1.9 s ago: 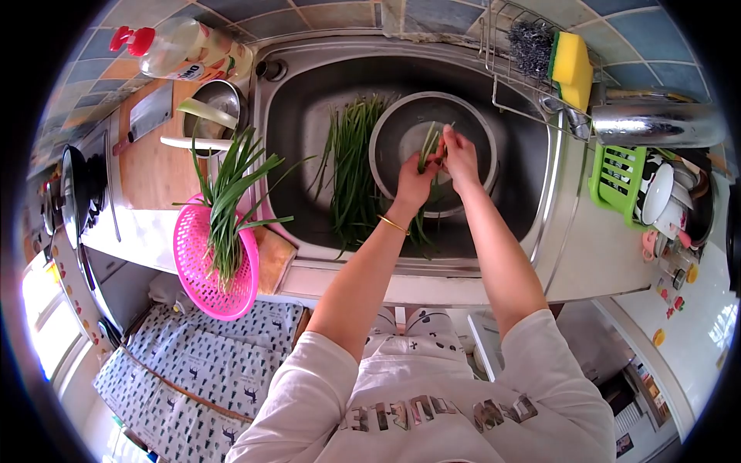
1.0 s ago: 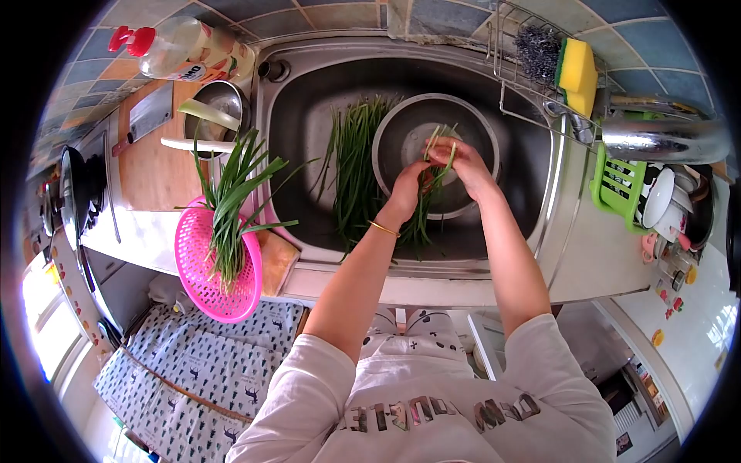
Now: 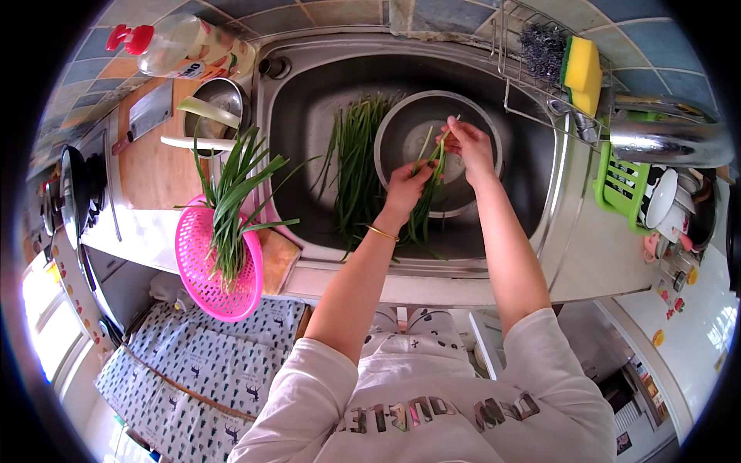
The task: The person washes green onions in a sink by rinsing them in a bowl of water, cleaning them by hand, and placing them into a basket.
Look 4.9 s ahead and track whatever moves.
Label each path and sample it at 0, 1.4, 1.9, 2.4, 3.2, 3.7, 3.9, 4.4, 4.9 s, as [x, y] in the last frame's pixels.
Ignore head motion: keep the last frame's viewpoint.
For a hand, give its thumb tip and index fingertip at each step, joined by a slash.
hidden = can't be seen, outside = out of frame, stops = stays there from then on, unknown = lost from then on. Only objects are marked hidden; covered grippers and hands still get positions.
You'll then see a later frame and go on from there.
bunch of green onions: [425, 188] [453, 145] [426, 159] [456, 155] [443, 189] [464, 198] [471, 201] [500, 199] [479, 183]
left hand: [431, 166]/[438, 165] [414, 172]/[406, 153] [424, 169]/[422, 166] [406, 161]/[408, 150] [433, 173]/[448, 156] [439, 177]/[441, 161] [433, 171]/[425, 164] [360, 136]/[361, 128] [391, 172]/[376, 129]
right hand: [451, 119]/[444, 126] [453, 151]/[473, 136] [438, 168]/[446, 156] [457, 155]/[471, 144] [446, 187]/[439, 187] [444, 203]/[440, 186] [449, 203]/[447, 193] [482, 204]/[475, 199] [464, 187]/[455, 184]

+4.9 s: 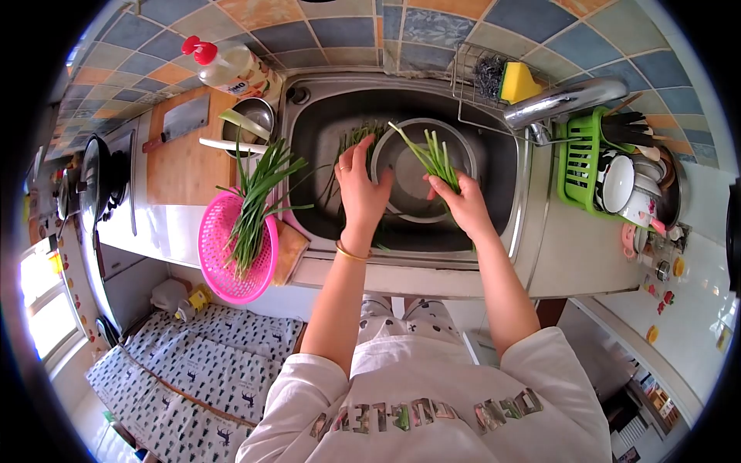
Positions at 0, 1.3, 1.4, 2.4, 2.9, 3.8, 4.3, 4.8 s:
bunch of green onions: [446, 176] [437, 177] [434, 177] [439, 177] [431, 176] [431, 176] [433, 174] [420, 183]
left hand: [382, 170]/[372, 139] [415, 157]/[415, 159] [410, 151]/[414, 161] [419, 161]/[416, 152] [412, 145]/[412, 144] [383, 147]/[384, 150] [370, 185]/[350, 162] [396, 165]/[399, 143]
right hand: [434, 179]/[429, 179] [432, 170]/[430, 193] [429, 172]/[426, 194] [434, 171]/[419, 175] [425, 178]/[415, 196] [423, 178]/[413, 190] [427, 175]/[417, 182] [423, 198]/[423, 162]

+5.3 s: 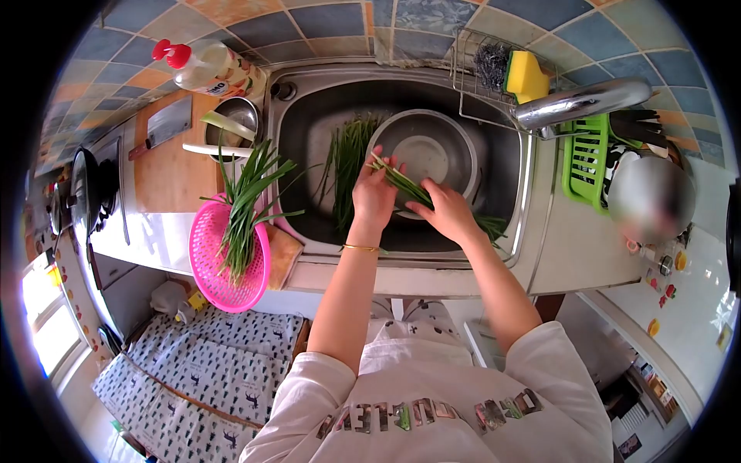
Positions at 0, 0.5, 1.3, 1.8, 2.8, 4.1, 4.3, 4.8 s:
bunch of green onions: [417, 193] [440, 178] [424, 187] [407, 173] [421, 182] [415, 193] [419, 196] [415, 244]
left hand: [381, 166]/[381, 149] [391, 187]/[383, 177] [390, 188]/[387, 180] [398, 160]/[408, 154] [403, 181]/[406, 186] [409, 169]/[414, 166] [421, 181]/[428, 180] [384, 231]/[421, 225]
right hand: [415, 204]/[424, 188] [415, 173]/[417, 152] [410, 183]/[416, 171] [404, 178]/[397, 175] [454, 178]/[458, 158] [467, 194]/[471, 173] [468, 210]/[461, 178] [465, 253]/[430, 214]

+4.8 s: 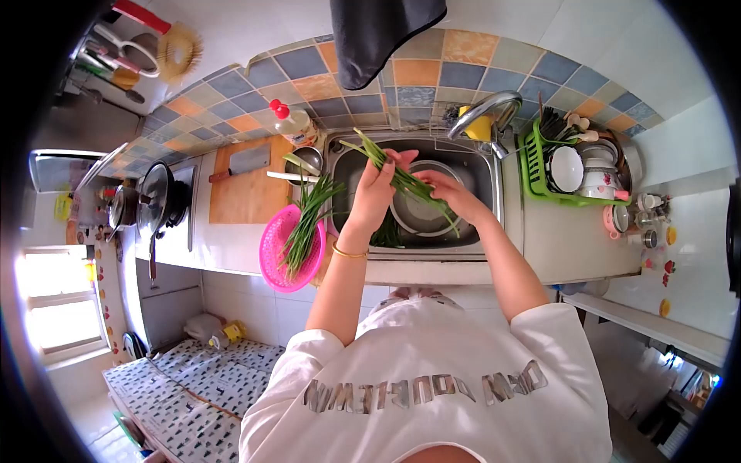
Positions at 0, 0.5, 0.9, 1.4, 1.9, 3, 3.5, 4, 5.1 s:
bunch of green onions: [404, 179] [385, 175] [376, 173] [368, 169] [353, 165] [349, 203] [310, 219] [300, 237] [301, 228]
left hand: [390, 160]/[400, 157] [350, 156]/[355, 153] [342, 156]/[347, 153] [335, 155]/[340, 151] [309, 151]/[317, 145] [303, 212]/[306, 209] [286, 242]/[283, 233] [297, 261]/[292, 258] [348, 235]/[346, 226]
right hand: [432, 194]/[413, 179] [428, 181]/[417, 162] [408, 198]/[415, 184] [410, 189]/[411, 183] [438, 196]/[442, 197] [409, 196]/[393, 165] [344, 187]/[332, 175] [317, 206]/[304, 196] [398, 197]/[393, 184]

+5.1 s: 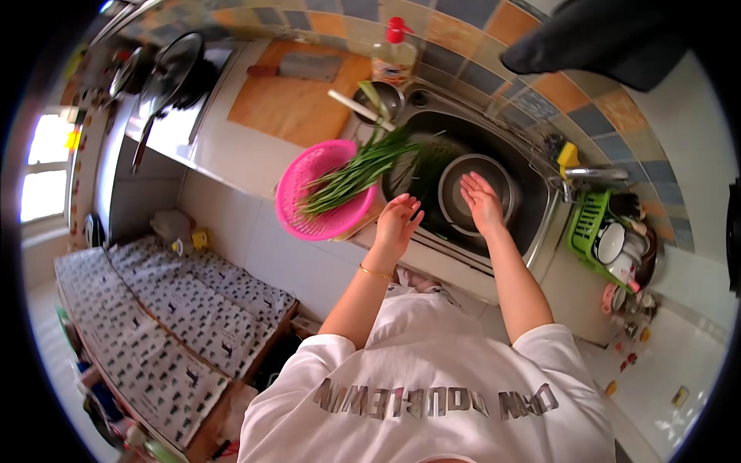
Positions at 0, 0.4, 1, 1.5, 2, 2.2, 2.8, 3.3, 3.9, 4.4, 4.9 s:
bunch of green onions: hidden hidden [433, 173] [445, 161] [479, 176] [465, 193] [460, 203] [459, 205] [461, 209] stops
left hand: [408, 208]/[408, 196] [435, 189]/[436, 179] [435, 165]/[425, 157] [448, 153]/[443, 151] [482, 177]/[478, 181] [473, 190]/[467, 193] [469, 198]/[466, 200] [465, 194]/[464, 196] [465, 198]/[465, 202] stops
right hand: [472, 191]/[470, 173] [480, 220]/[479, 208] [473, 206]/[471, 194] [476, 195]/[475, 186] [506, 174]/[502, 167] [487, 188]/[484, 185] [474, 192]/[475, 193] [476, 190]/[474, 193] [484, 183]/[476, 187] [482, 185]/[476, 187] [477, 187]/[473, 190]

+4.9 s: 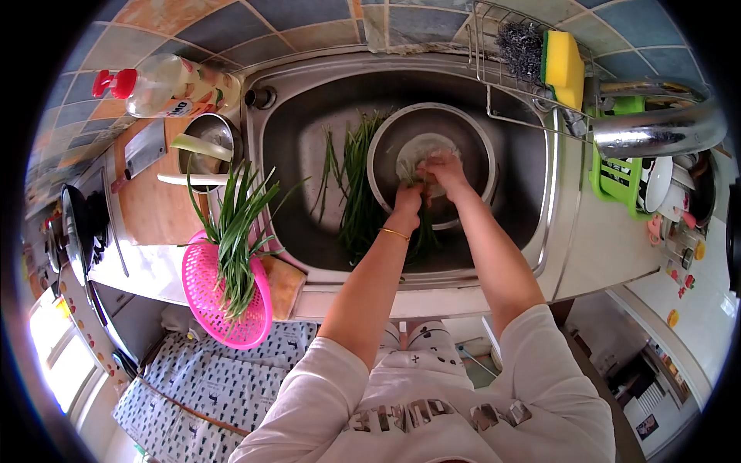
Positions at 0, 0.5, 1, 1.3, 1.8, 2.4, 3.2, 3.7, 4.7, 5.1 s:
left hand: [422, 182]/[424, 181] [428, 180]/[428, 177] [424, 176]/[431, 177] [431, 179]/[436, 181] [424, 176]/[431, 175] [423, 177]/[431, 174] [425, 179]/[429, 177] [417, 173]/[428, 180] [433, 182]/[437, 174] [430, 173]/[437, 174]
right hand: [430, 152]/[427, 157] [425, 159]/[425, 165] [426, 158]/[426, 164] [427, 154]/[425, 159] [433, 148]/[426, 156] [432, 151]/[424, 152] [425, 149]/[419, 156] [420, 157]/[419, 161] [443, 138]/[430, 149] [429, 155]/[426, 161]

